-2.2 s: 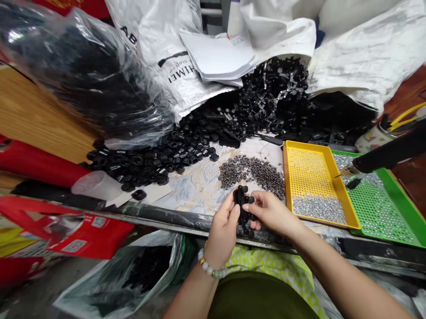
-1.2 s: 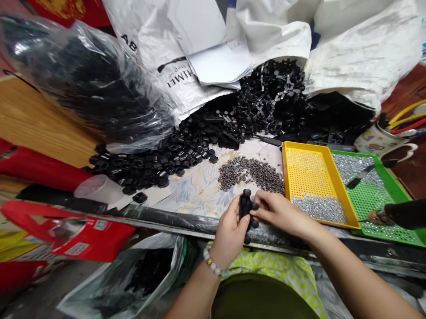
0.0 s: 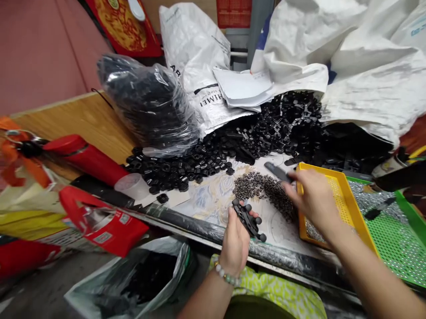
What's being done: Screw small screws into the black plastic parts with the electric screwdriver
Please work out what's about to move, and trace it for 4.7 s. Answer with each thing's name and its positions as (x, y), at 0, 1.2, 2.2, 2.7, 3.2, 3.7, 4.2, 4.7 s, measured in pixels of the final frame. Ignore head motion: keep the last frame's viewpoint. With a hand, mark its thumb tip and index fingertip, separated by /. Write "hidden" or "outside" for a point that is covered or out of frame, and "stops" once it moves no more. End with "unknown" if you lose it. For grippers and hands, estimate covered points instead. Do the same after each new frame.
black electric screwdriver: (403, 177) (403, 177) (403, 177) (403, 177) (403, 177) (396, 161) (378, 164) outside
black plastic wheeled frame: (248, 220) (245, 222) (252, 217) (252, 225) (260, 225) (283, 236) stops
flat black plastic cover plate: (278, 173) (249, 225) (255, 222) (257, 229) (266, 229) (291, 235) stops
left hand: (233, 207)/(245, 203) (239, 215)/(243, 208) (248, 216)/(251, 210) (246, 221)/(247, 216) (264, 225)/(257, 214) (289, 230)/(284, 224) (288, 230)/(285, 224) (293, 232)/(287, 226)
right hand: (282, 186)/(285, 180) (258, 243)/(258, 235) (274, 243)/(274, 228) (266, 244)/(266, 239) (308, 240)/(311, 230) (370, 157)/(368, 159) (357, 161)/(358, 163) (377, 191)/(373, 177)

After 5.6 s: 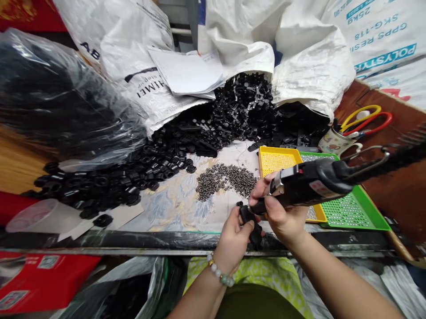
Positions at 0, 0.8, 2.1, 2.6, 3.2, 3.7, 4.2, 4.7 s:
black electric screwdriver: (306, 184) (335, 135) (310, 177) (284, 194) (355, 138) (336, 138) stops
black plastic wheeled frame: (250, 224) (250, 218) (247, 216) (247, 218) (247, 213) (244, 216) (242, 215) (241, 214)
flat black plastic cover plate: (250, 224) (250, 218) (246, 215) (246, 214) (246, 213) (243, 216) (242, 215) (241, 214)
left hand: (256, 218)/(253, 208) (257, 223)/(250, 203) (256, 221)/(250, 203) (256, 219)/(253, 202) (256, 217)/(249, 205) (250, 217)/(244, 204) stops
right hand: (262, 198)/(266, 184) (318, 134)/(320, 135) (274, 194)/(276, 172) (251, 225)/(252, 199) (334, 138)/(330, 140) (319, 138)/(317, 140) stops

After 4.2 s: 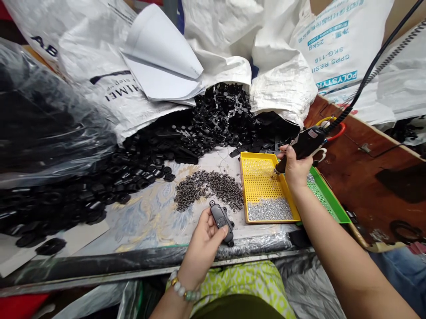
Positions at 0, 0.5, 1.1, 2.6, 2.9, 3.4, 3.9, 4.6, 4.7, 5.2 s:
black electric screwdriver: (304, 145) (305, 145) (337, 145) (288, 161) (288, 161) (288, 161) (288, 161) (288, 161) (288, 161) (360, 137)
black plastic wheeled frame: (222, 222) (221, 221) (222, 221) (169, 233) (144, 242) (161, 235) (171, 229) (182, 227) (185, 227) (236, 234)
flat black plastic cover plate: (222, 222) (221, 221) (222, 221) (169, 232) (144, 242) (162, 236) (169, 228) (181, 228) (184, 227) (236, 231)
small black plastic cap: hidden hidden hidden hidden hidden (168, 223) (181, 229) (189, 225) (193, 224) (239, 236)
left hand: (229, 222)/(225, 211) (228, 222)/(223, 211) (228, 223)/(224, 211) (178, 232)/(177, 218) (141, 241)/(148, 225) (165, 233)/(162, 218) (175, 239)/(168, 226) (180, 243)/(179, 224) (189, 242)/(182, 222) (238, 236)/(233, 216)
right hand: (290, 146)/(288, 147) (291, 146)/(288, 147) (317, 145)/(315, 140) unknown

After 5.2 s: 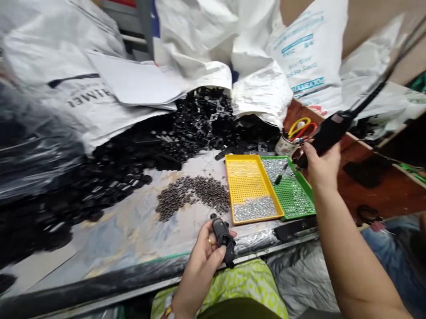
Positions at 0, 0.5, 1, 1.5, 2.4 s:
black electric screwdriver: (326, 137) (340, 165) (337, 166) (353, 174) (343, 190)
left hand: (224, 241)/(219, 221) (232, 235)/(217, 218) (233, 235)/(218, 218) (229, 236)/(220, 219) (232, 233)/(218, 217)
right hand: (310, 147)/(324, 135) (318, 168)/(318, 166) (316, 169)/(317, 167) (334, 171)/(334, 166) (315, 191)/(318, 186)

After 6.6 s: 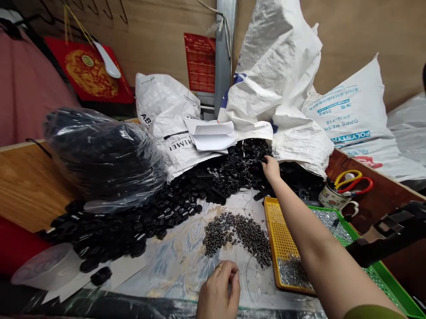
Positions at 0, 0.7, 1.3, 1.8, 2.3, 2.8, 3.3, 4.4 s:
black plastic wheeled frame: hidden (239, 152) (212, 285) (213, 287) (212, 284) (215, 282) (218, 277) (213, 286)
left hand: (235, 274)/(238, 278) (234, 270)/(236, 272) (212, 291)/(213, 280) (210, 283)/(210, 274) (212, 283)/(215, 277) (218, 284)/(221, 270) (222, 287)/(224, 268) (213, 290)/(218, 277)
right hand: (264, 163)/(264, 158) (248, 155)/(248, 157) (229, 303)/(230, 307) (236, 240)/(234, 245) (232, 257)/(229, 262) (227, 266)/(225, 269) (229, 268)/(228, 273) (216, 279)/(220, 277)

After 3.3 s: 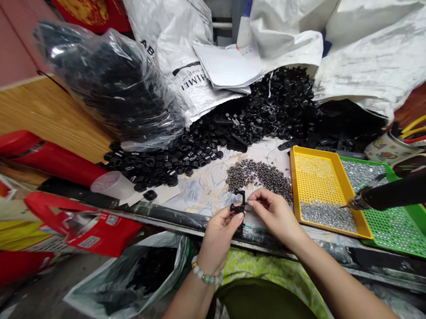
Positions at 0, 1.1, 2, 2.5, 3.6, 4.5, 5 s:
black plastic wheeled frame: (240, 207) (236, 213) (238, 205) (237, 206) (237, 207) (246, 210) (261, 208)
left hand: (244, 214)/(245, 202) (235, 215)/(239, 207) (239, 205)/(237, 198) (239, 208)/(235, 199) (239, 207)/(237, 201) (239, 206)/(232, 189) (232, 157)/(235, 152)
right hand: (250, 202)/(249, 206) (239, 208)/(242, 207) (260, 185)/(255, 188) (256, 191)/(255, 192) (251, 218)/(247, 213) (246, 213)/(242, 212) (257, 206)/(255, 202)

